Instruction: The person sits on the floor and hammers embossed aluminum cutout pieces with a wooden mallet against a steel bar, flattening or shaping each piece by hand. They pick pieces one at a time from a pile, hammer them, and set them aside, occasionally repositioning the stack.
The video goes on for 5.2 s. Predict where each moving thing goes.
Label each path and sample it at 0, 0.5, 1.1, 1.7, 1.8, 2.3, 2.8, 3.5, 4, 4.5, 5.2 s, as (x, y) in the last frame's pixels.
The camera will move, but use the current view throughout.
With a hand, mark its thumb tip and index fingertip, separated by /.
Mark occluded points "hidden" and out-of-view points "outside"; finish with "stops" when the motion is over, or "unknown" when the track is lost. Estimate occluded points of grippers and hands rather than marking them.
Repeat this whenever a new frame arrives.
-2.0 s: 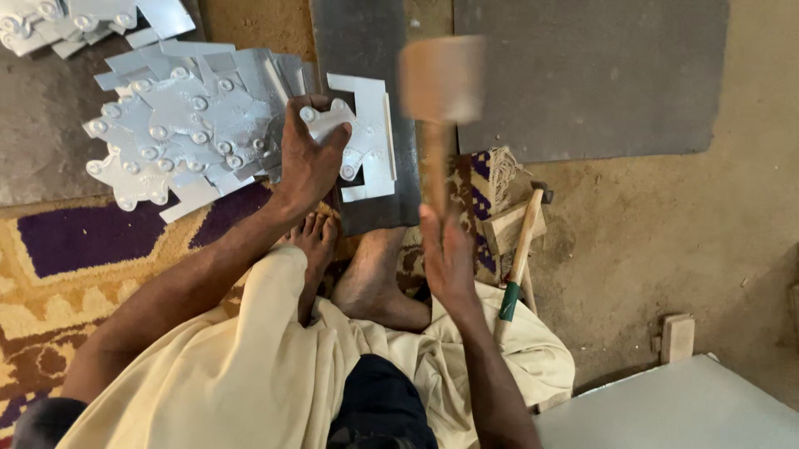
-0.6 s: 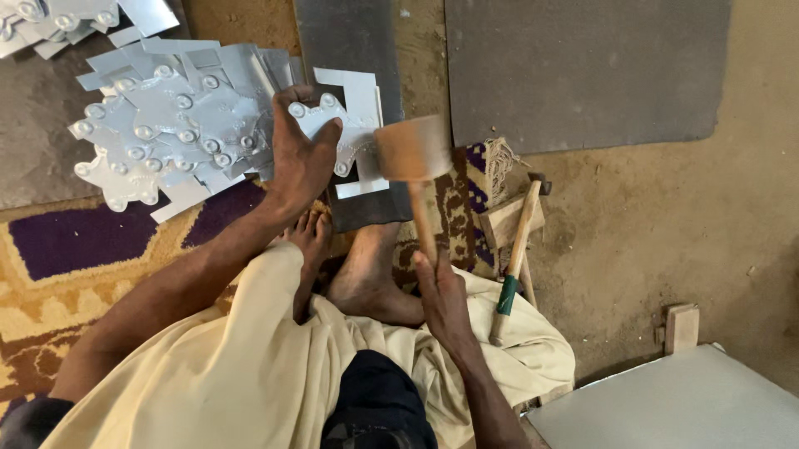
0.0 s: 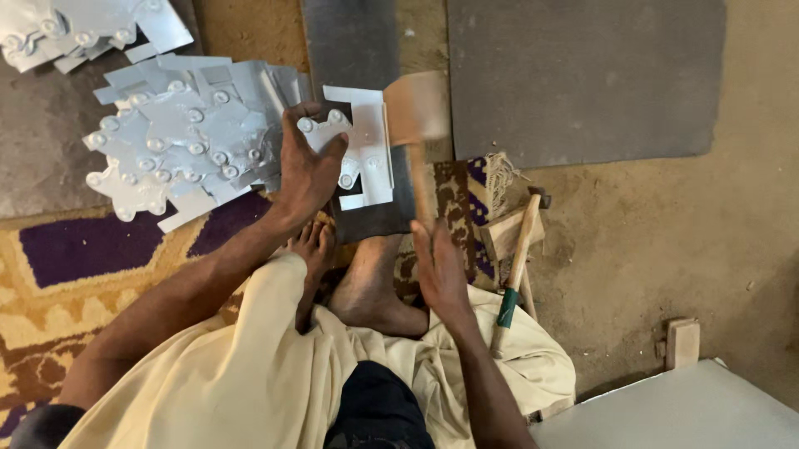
wooden mallet: (416, 135) (470, 132) (450, 201) (436, 184) (495, 162) (493, 82) (521, 145) (455, 194) (440, 206) stops
embossed aluminum cutout: (356, 146) (356, 146) (355, 145) (360, 143) (363, 141) (365, 141) (363, 142) (232, 72) outside stops
embossed aluminum cutout: hidden hidden hidden hidden hidden hidden hidden hidden (210, 109) (191, 101) (317, 113)
left hand: (338, 138)/(312, 110) (341, 138)/(317, 112) (340, 132)/(293, 107) (351, 140)/(321, 121) (360, 138)/(322, 112) (357, 136)/(324, 116) (353, 142)/(317, 122) (191, 56)/(171, 27) (233, 154)/(195, 105) (158, 100)/(149, 110) (257, 90)/(257, 101)
right hand: (425, 230)/(428, 235) (437, 234)/(431, 242) (436, 277)/(433, 281) (442, 261)/(435, 289) (474, 256)/(456, 280) (463, 218)/(445, 236) (457, 238)/(451, 251) (439, 266)/(434, 277) (429, 271)/(422, 279) (429, 270)/(422, 278) (426, 265)/(426, 283)

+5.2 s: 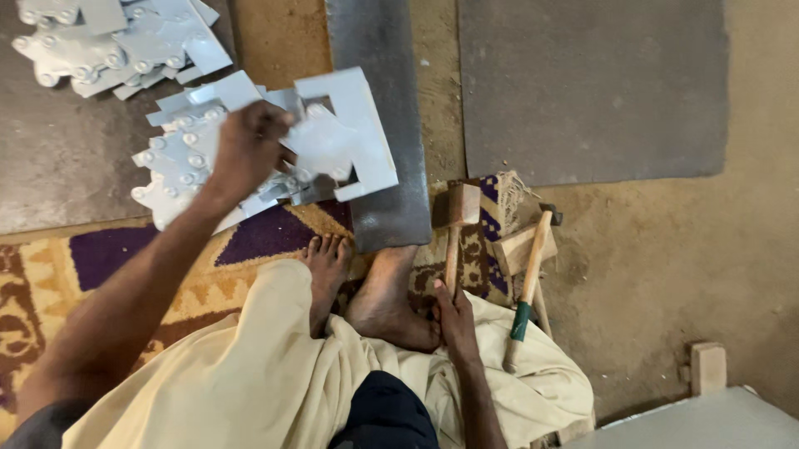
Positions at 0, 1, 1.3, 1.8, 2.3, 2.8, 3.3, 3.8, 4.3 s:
wooden mallet: (459, 222) (464, 135) (460, 168) (504, 191) (435, 141) (488, 136) (430, 190) (490, 185) (444, 163)
embossed aluminum cutout: (341, 136) (370, 154) (370, 150) (372, 154) (372, 154) (369, 157) (369, 154) (372, 158) (374, 162)
left hand: (289, 115)/(288, 125) (359, 139)/(339, 120) (359, 140)/(342, 117) (359, 144)/(343, 122) (358, 141)/(343, 120) (356, 148)/(342, 129) (357, 146)/(339, 125) (355, 148)/(341, 126) (358, 153)/(341, 131)
right hand: (440, 281)/(439, 299) (450, 244)/(442, 255) (446, 264)/(444, 270) (451, 271)/(445, 285) (440, 239)/(436, 256) (449, 234)/(445, 245) (444, 277)/(444, 285) (454, 277)/(449, 280) (443, 252)/(445, 256)

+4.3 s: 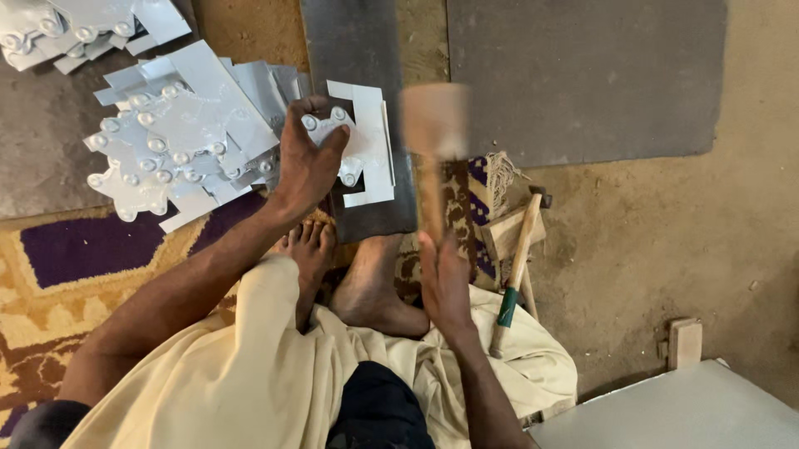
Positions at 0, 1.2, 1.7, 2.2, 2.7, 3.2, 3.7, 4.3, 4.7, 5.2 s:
wooden mallet: (433, 143) (499, 172) (465, 197) (487, 190) (513, 194) (431, 139) (465, 113) (434, 190) (456, 211) (466, 218)
embossed aluminum cutout: (357, 142) (357, 143) (354, 148) (359, 148) (365, 149) (364, 146) (365, 144) (362, 146) outside hidden
embossed aluminum cutout: (208, 112) (208, 112) (208, 112) (208, 112) (208, 112) (208, 112) (208, 112) (208, 112) (208, 112) (286, 123)
left hand: (339, 132)/(320, 107) (344, 128)/(321, 102) (343, 135)/(296, 110) (352, 139)/(324, 119) (359, 140)/(341, 127) (354, 134)/(327, 117) (362, 129)/(328, 110) (354, 134)/(331, 117) (78, 2)/outside (295, 164)/(286, 122)
right hand: (431, 239)/(434, 242) (451, 263)/(442, 286) (447, 277)/(438, 292) (456, 278)/(449, 290) (460, 273)/(448, 290) (444, 225)/(436, 246) (447, 233)/(437, 247) (443, 267)/(439, 282) (437, 270)/(452, 269) (379, 285)/(383, 283)

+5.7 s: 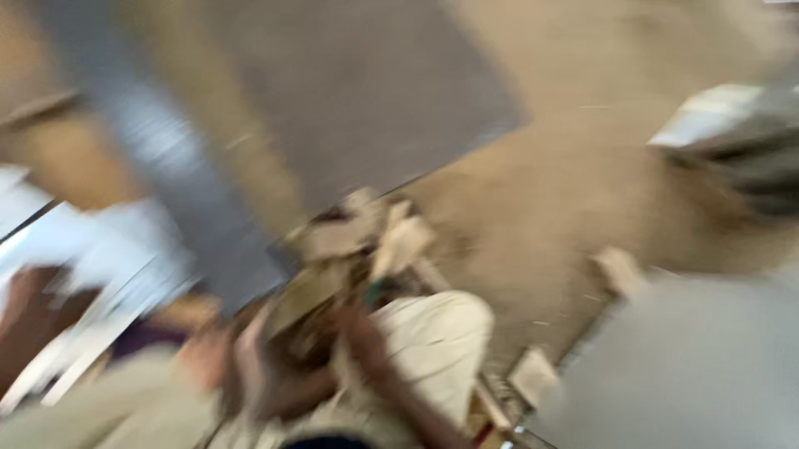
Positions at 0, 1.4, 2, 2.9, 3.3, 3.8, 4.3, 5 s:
wooden mallet: (340, 247) (340, 247) (340, 247) (300, 154) (297, 185) (284, 230) (307, 168) (288, 174)
small hammer with green-taped handle: (387, 256) (410, 264) (443, 241) stops
embossed aluminum cutout: (106, 293) (93, 243) (196, 246) (192, 233) stops
left hand: (122, 293)/(77, 253) (53, 265)/(27, 263) (161, 247)/(141, 248) (169, 227)/(146, 225) (170, 228)/(148, 224) (174, 233)/(154, 229) (169, 227)/(146, 221) (169, 228)/(145, 222)
right hand: (336, 319)/(328, 320) (406, 287)/(406, 293) (428, 271)/(441, 263) (273, 255)/(279, 276) (275, 276)/(285, 289) (300, 298)/(310, 319) (271, 265)/(282, 286) (269, 259)/(283, 271)

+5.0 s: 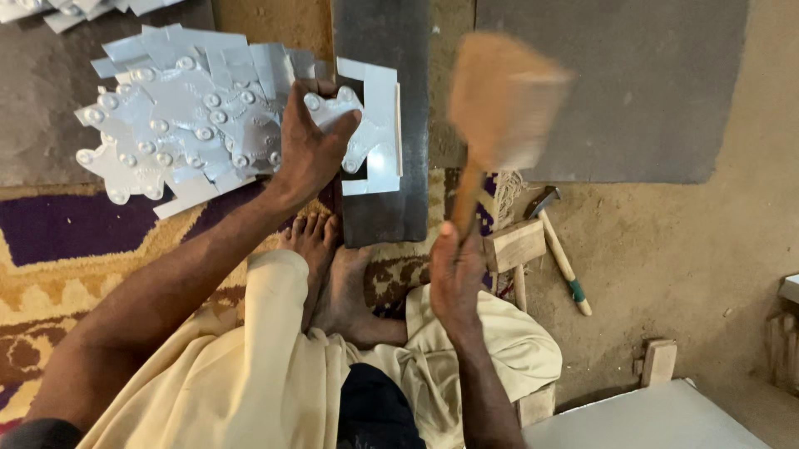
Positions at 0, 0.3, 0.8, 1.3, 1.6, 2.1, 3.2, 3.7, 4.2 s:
wooden mallet: (499, 125) (522, 152) (435, 170) (521, 172) (501, 136) (437, 105) (470, 195) (461, 179) (440, 123)
embossed aluminum cutout: (363, 126) (363, 127) (363, 128) (367, 129) (367, 130) (370, 128) (365, 129) (378, 135) (376, 130)
left hand: (352, 114)/(328, 90) (353, 116)/(328, 94) (350, 117)/(324, 93) (357, 118)/(334, 90) (356, 119)/(333, 92) (355, 115)/(328, 87) (352, 117)/(312, 91) (370, 131)/(335, 104) (375, 125)/(333, 95)
right hand: (446, 222)/(438, 229) (455, 244)/(446, 260) (439, 270)/(431, 282) (455, 260)/(446, 267) (446, 232)/(441, 252) (439, 212)/(427, 218) (450, 268)/(438, 289) (468, 262)/(448, 287) (446, 223)/(436, 246)

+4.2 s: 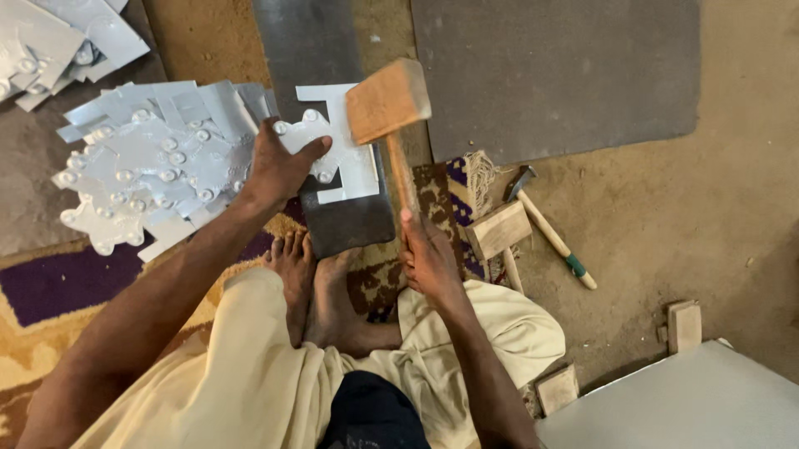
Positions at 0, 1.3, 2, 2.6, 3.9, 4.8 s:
wooden mallet: (391, 125) (401, 188) (399, 188) (399, 190) (378, 171) (458, 146)
embossed aluminum cutout: (332, 143) (123, 69) outside outside hidden hidden
embossed aluminum cutout: hidden hidden (181, 154) (192, 118) (314, 152) (315, 155)
left hand: (327, 138)/(286, 118) (113, 67)/(74, 44) (208, 178)/(159, 145) (127, 107)/(111, 106) (297, 142)/(279, 123) (301, 138)/(282, 119)
right hand: (411, 218)/(407, 242) (404, 268)/(402, 275) (399, 265)/(397, 276) (400, 266)/(395, 274) (398, 265)/(402, 263) (422, 257)/(415, 275)

